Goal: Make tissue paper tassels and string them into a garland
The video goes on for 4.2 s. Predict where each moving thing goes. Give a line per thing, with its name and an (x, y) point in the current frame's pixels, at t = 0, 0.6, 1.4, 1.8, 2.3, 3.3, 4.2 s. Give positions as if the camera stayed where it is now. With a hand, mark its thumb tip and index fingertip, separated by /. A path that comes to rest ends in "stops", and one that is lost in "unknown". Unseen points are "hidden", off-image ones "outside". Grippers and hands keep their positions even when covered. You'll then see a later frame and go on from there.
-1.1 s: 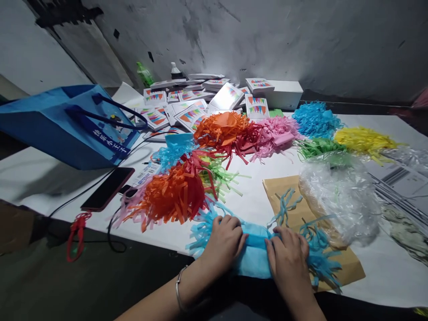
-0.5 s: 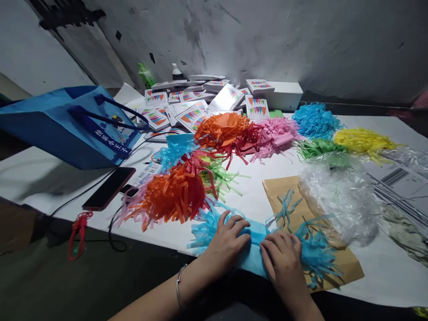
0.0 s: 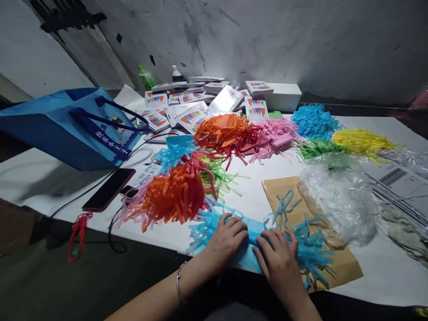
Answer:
light blue fringed tissue paper tassel: (253, 238) (251, 244) (253, 245) (255, 249) (258, 245) outside (368, 293)
left hand: (245, 236)/(248, 238) (245, 245)/(243, 247) (247, 246)/(246, 248) stops
right hand: (257, 245)/(255, 242) (264, 254)/(258, 251) (257, 249)/(253, 249) (263, 254)/(259, 255) (265, 249)/(258, 246) outside (374, 283)/(369, 270)

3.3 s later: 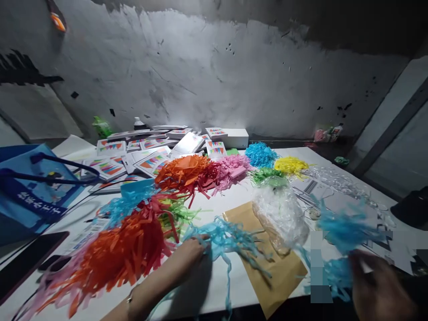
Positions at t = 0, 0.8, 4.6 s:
light blue fringed tissue paper tassel: (342, 252) (276, 285) (235, 320)
right hand: (347, 257)/(343, 253) (293, 268)/(289, 259) (227, 311)/(222, 317)

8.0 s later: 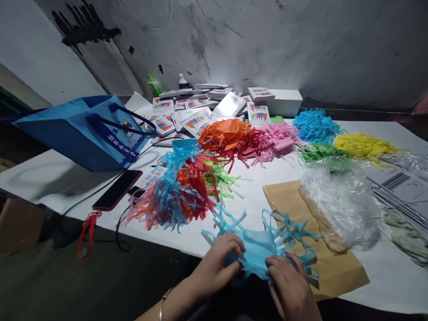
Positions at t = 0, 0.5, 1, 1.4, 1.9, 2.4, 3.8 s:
light blue fringed tissue paper sheet: (257, 251) (254, 250) (254, 249) (254, 253) (256, 241) (251, 237) (254, 267)
left hand: (238, 261)/(240, 262) (247, 278)/(252, 269) (243, 266)/(251, 268) (234, 257)/(245, 256) (242, 230)/(241, 235) (234, 228)/(239, 223) (243, 264)/(247, 271)
right hand: (274, 277)/(265, 272) (267, 276)/(258, 267) unknown

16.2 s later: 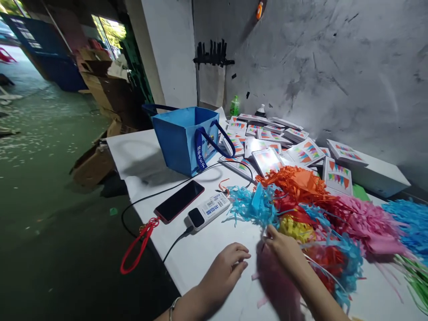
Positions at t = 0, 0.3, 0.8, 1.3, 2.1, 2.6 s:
pink tissue paper tassel: (276, 272) (275, 268) (278, 273) (282, 274) (288, 282) (288, 282)
thin white string: (324, 270) (324, 270) (324, 270) outside outside outside
left hand: (245, 264)/(253, 264) (246, 265)/(254, 264) (256, 275)/(256, 278) (250, 279)/(247, 283) outside outside
right hand: (273, 241)/(268, 245) (269, 237)/(268, 239) (259, 275)/(253, 281) (265, 302)/(262, 300) (326, 318)/(318, 307) outside

